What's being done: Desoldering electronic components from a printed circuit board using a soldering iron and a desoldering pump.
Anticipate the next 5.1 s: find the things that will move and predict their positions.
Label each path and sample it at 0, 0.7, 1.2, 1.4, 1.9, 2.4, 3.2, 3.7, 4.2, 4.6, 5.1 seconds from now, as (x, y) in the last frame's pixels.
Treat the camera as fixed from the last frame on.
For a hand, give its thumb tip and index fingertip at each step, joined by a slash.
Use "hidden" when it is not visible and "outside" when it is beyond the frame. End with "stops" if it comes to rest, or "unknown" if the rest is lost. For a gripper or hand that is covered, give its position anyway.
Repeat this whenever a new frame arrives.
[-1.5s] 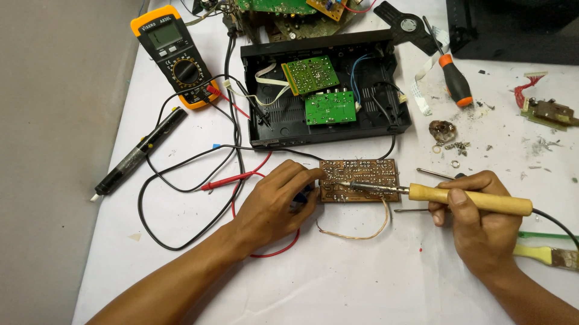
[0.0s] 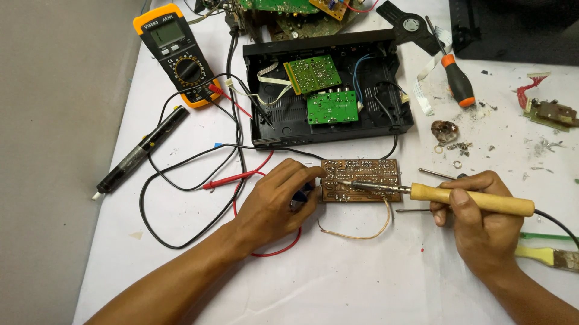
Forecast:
soldering iron with wooden handle: (432, 194) (465, 179) (476, 174) (477, 175) (469, 177) (464, 180) (434, 199) stops
blue spool of solder wire: (300, 195) (288, 187) (280, 180) (277, 173) (280, 176) (279, 179) (291, 197) (294, 199) stops
left hand: (319, 188)/(323, 176) (310, 180)/(309, 167) (307, 182)/(308, 177) (298, 173)/(298, 166) (300, 178)/(298, 173) (298, 179)/(300, 178) (301, 203)/(307, 184) (303, 202)/(309, 186) stops
right hand: (457, 189)/(450, 190) (498, 172)/(481, 173) (509, 167)/(494, 168) (511, 168)/(498, 171) (502, 170)/(491, 173) (496, 172)/(482, 174) (456, 200)/(452, 193) stops

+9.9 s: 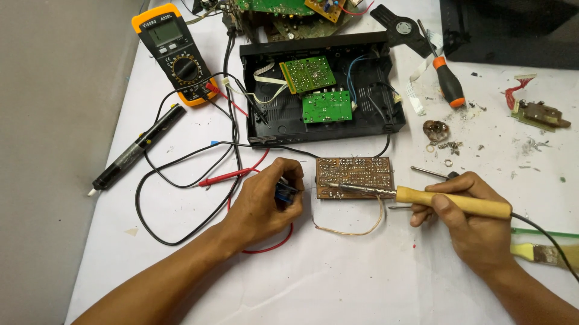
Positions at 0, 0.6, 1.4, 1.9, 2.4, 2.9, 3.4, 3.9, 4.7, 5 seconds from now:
soldering iron with wooden handle: (418, 197) (434, 191) (431, 193) (431, 193) (430, 193) (437, 191) (475, 169) (480, 184) (421, 237) (435, 224)
blue spool of solder wire: (283, 192) (299, 194) (304, 198) (305, 198) (305, 199) (302, 196) (283, 190) (332, 254) (340, 264) (345, 263)
left hand: (294, 200)/(299, 180) (310, 198)/(312, 174) (314, 200)/(322, 178) (314, 199)/(322, 175) (314, 200)/(322, 178) (316, 194)/(319, 170) (313, 202)/(304, 178) (362, 272)/(356, 248) (372, 283)/(362, 261) (365, 270)/(372, 265)
right hand: (436, 196)/(434, 194) (456, 183)/(452, 187) (450, 187)/(447, 189) (451, 188)/(447, 190) (451, 188)/(446, 189) (460, 184)/(454, 187) (518, 160)/(492, 162) (442, 252)/(478, 217) (392, 292)/(417, 267) (422, 271)/(428, 258)

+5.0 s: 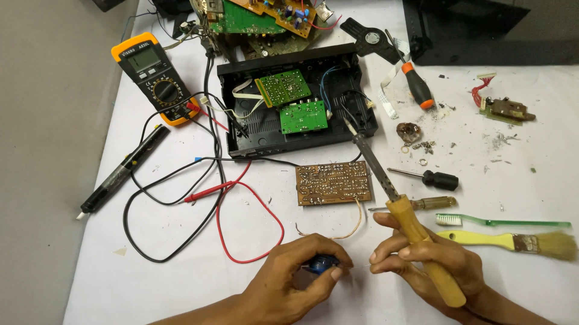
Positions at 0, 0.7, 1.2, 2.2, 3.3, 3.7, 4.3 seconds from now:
soldering iron with wooden handle: (409, 221) (445, 196) (439, 185) (389, 189) (385, 195) stops
blue spool of solder wire: (321, 265) (276, 229) (253, 195) (255, 198) stops
left hand: (340, 270)/(347, 264) (300, 228)/(300, 222) (270, 191)/(271, 187) (274, 195)/(275, 191) stops
right hand: (400, 268)/(404, 254) (437, 239)/(446, 218) (481, 186)/(456, 178) (406, 190)/(406, 185) (403, 193)/(403, 192) stops

